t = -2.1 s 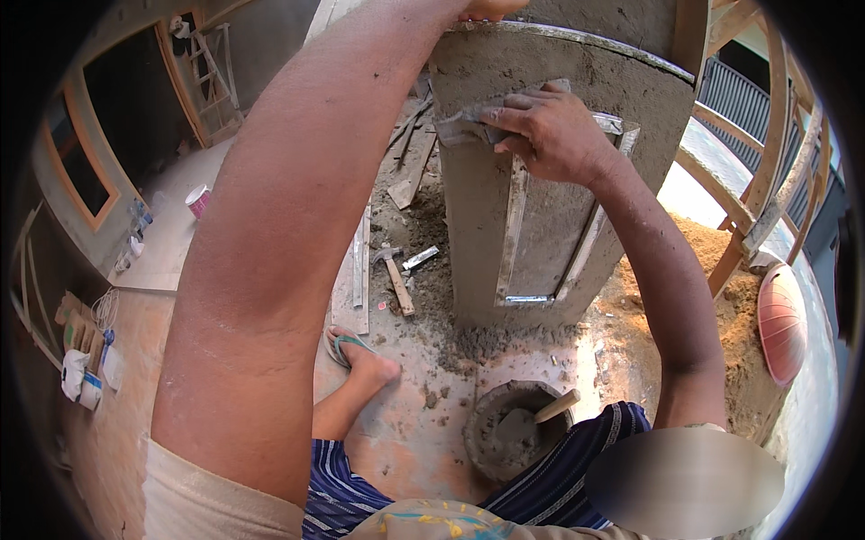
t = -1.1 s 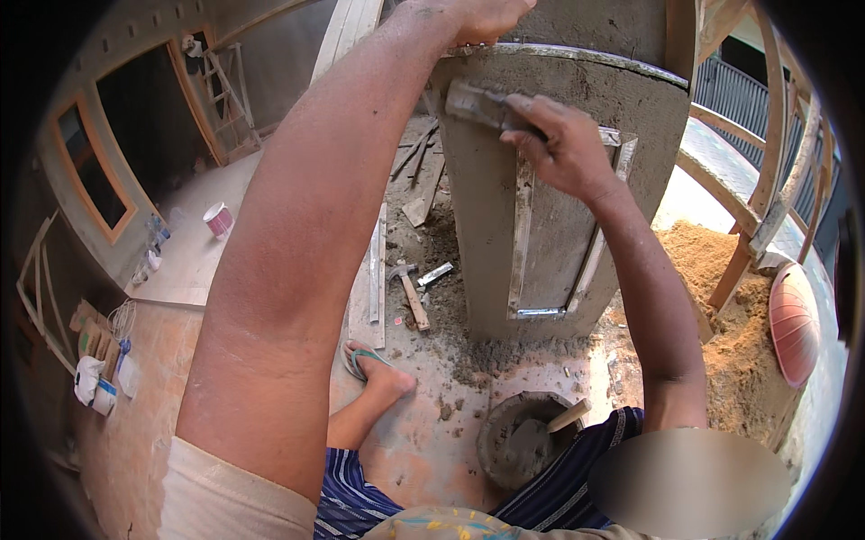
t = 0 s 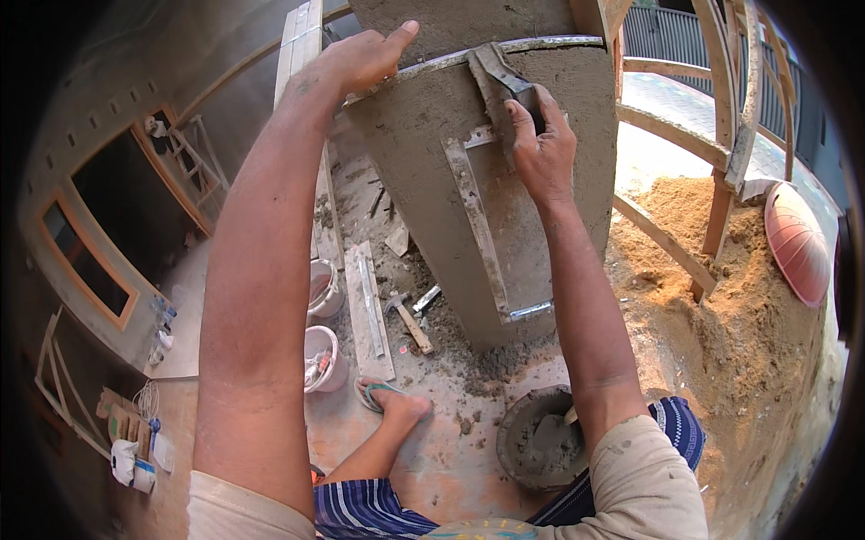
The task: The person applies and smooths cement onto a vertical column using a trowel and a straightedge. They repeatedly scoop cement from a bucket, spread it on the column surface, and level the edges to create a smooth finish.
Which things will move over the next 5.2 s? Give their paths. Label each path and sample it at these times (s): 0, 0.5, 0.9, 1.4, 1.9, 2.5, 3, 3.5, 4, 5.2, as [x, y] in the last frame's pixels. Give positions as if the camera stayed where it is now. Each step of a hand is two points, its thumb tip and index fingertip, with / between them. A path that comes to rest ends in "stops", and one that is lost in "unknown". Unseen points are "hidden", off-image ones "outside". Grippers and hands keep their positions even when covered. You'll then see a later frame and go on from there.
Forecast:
rectangular steel finishing trowel with black handle: [506, 103] [587, 185] [592, 267] [549, 269] [567, 309] [587, 276] [615, 243] [589, 290] [588, 278] [589, 278]
left hand: [418, 29]/[385, 66] [409, 44]/[374, 64] [422, 42]/[391, 50] [413, 48]/[385, 48] [402, 59]/[362, 50] [400, 68]/[381, 47] [375, 70]/[384, 45] [384, 67]/[392, 45] [380, 68]/[392, 46] [410, 73]/[398, 47]
right hand: [516, 105]/[532, 89] [615, 186]/[611, 188] [612, 263]/[606, 266] [553, 270]/[558, 277] [580, 308]/[582, 317] [598, 280]/[600, 284] [623, 250]/[622, 251] [600, 291]/[598, 294] [602, 280]/[598, 282] [604, 277]/[599, 279]

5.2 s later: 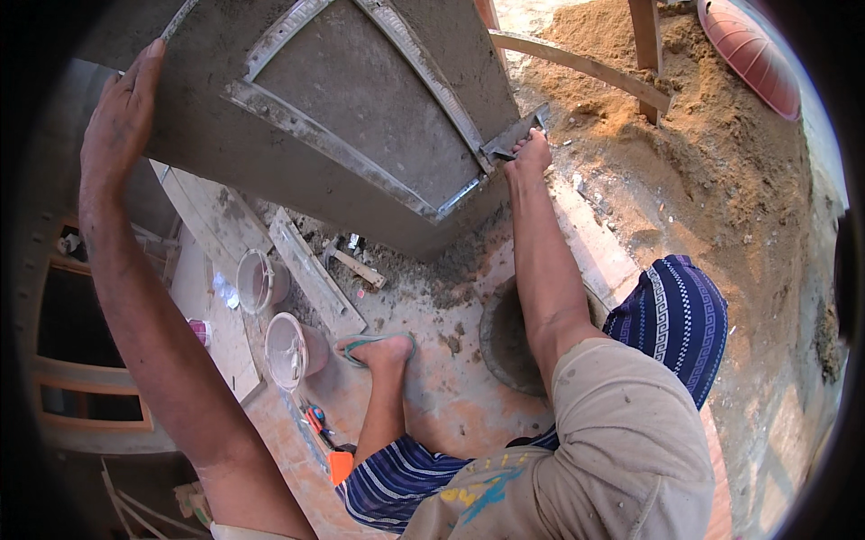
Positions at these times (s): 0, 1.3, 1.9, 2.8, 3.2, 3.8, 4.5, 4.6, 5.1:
rectangular steel finishing trowel with black handle: [516, 136] [498, 99] [451, 30] [351, 82] [429, 275] [457, 344] [466, 344] stops
pointed trowel with wooden handle: [557, 291] [557, 291] [557, 291] [557, 291] [557, 291] [557, 291] [537, 312] [533, 310] [539, 315]
left hand: [160, 64]/[154, 46] [165, 58]/[153, 47] [161, 57]/[146, 60] [152, 45]/[154, 48] [229, 294]/[236, 293] [467, 396]/[462, 386] [505, 387]/[500, 373] [508, 384]/[503, 370] [519, 379]/[524, 378]
right hand: [533, 128]/[528, 133] [515, 93]/[517, 98] [457, 37]/[459, 39] [382, 88]/[367, 57] [428, 280]/[420, 263] [460, 334]/[458, 329] [564, 303]/[559, 294] [563, 302]/[564, 295] [582, 323]/[575, 314]

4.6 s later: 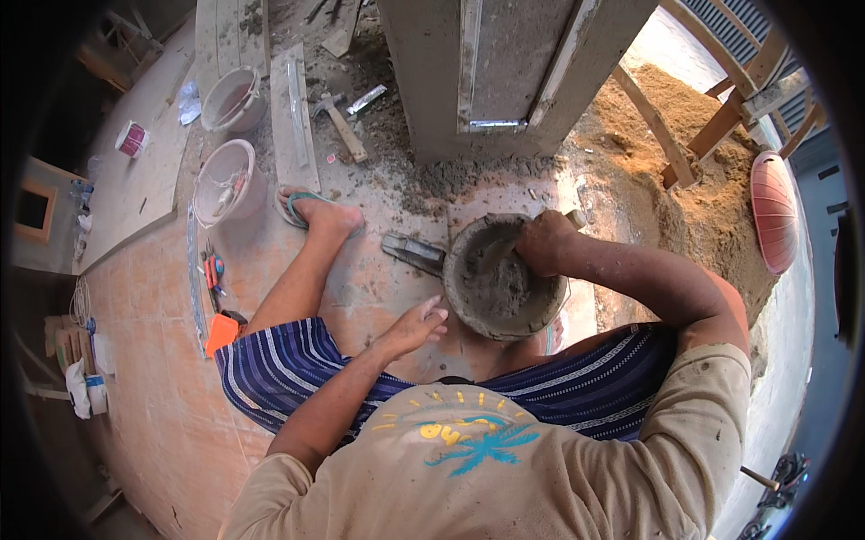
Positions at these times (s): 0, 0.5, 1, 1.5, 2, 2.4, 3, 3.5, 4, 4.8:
pointed trowel with wooden handle: [514, 251] [515, 259] [522, 286] [478, 241] hidden outside outside outside outside outside
left hand: [444, 311]/[437, 298] [460, 311]/[462, 313] [465, 315]/[464, 318] [463, 324]/[459, 329] [439, 331]/[438, 331] [434, 323]/[433, 323] outside unknown
right hand: [538, 261]/[539, 256] [544, 288]/[539, 278] [552, 287]/[566, 287] [535, 245]/[511, 260] unknown

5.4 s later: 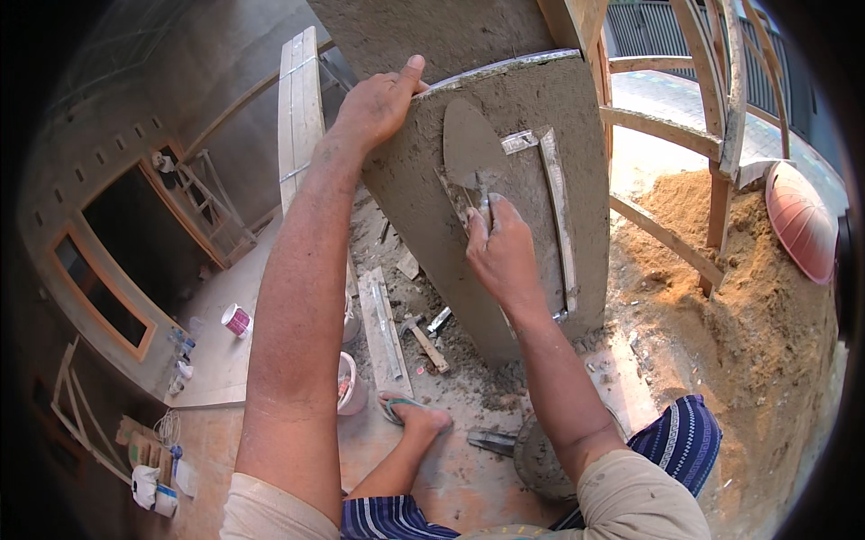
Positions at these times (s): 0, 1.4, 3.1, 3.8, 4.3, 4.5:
pointed trowel with wooden handle: [476, 163] [491, 225] [546, 439] [770, 327] [567, 219] [581, 193]
right hand: [478, 211]/[488, 209] [482, 266]/[491, 263] [588, 422]/[594, 426] [660, 242]/[691, 229] [550, 284]/[557, 281] [576, 242]/[578, 242]

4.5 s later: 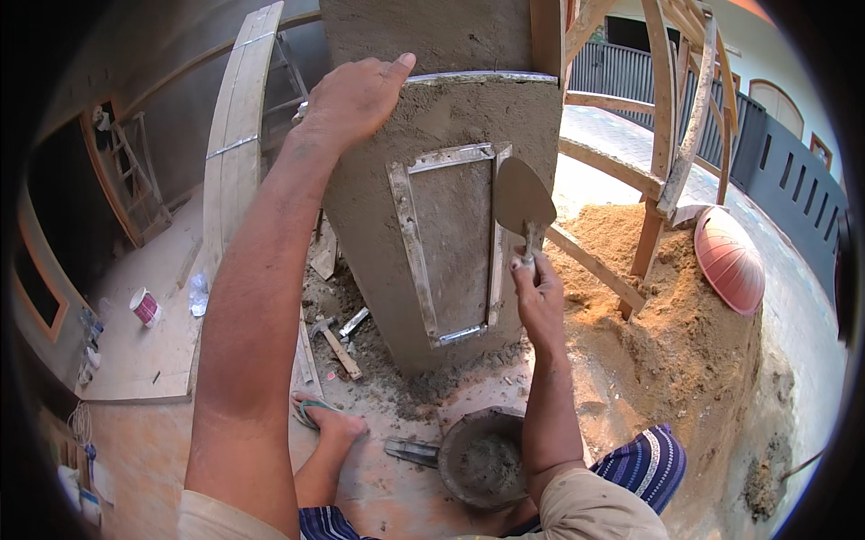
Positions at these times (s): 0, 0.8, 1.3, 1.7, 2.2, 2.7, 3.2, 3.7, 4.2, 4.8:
pointed trowel with wooden handle: [527, 212] [538, 144] [471, 200] [452, 185] [444, 236] [422, 170] [465, 212] [438, 205] [442, 180] [458, 130]
right hand: [516, 258]/[517, 259] [570, 167]/[574, 164] [467, 238]/[464, 251] [438, 226]/[438, 239] [455, 275]/[461, 272] [431, 226]/[445, 231] [450, 254]/[455, 260] [444, 245]/[452, 253] [444, 226]/[448, 232] [489, 174]/[501, 177]

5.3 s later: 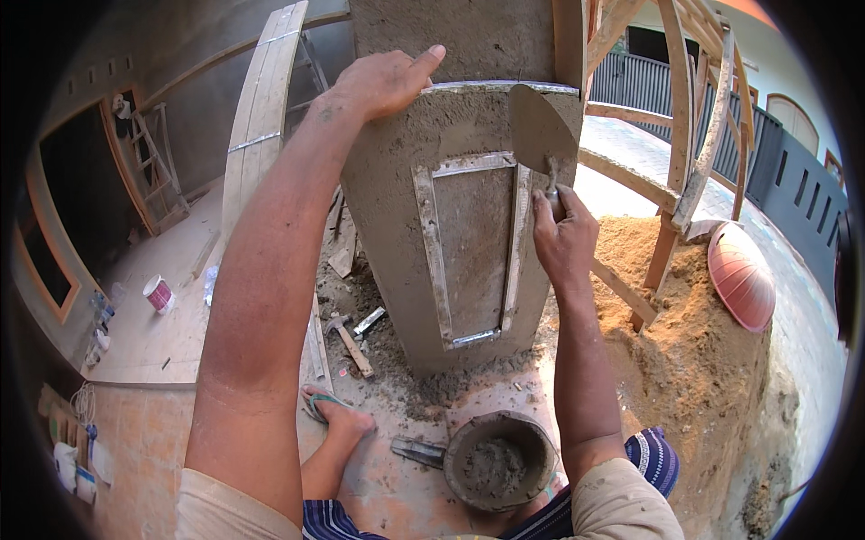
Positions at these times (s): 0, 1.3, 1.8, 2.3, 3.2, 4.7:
rectangular steel finishing trowel with black handle: [420, 451] [420, 451] [420, 451] [409, 448] [376, 225] [391, 153]
pointed trowel with wooden handle: [546, 146] [463, 426] [496, 433] [535, 439] stops
right hand: [543, 195]/[548, 195] [544, 434]/[551, 426] [469, 459]/[465, 452] [425, 455]/[424, 451] [378, 244]/[394, 217] [380, 170]/[418, 141]

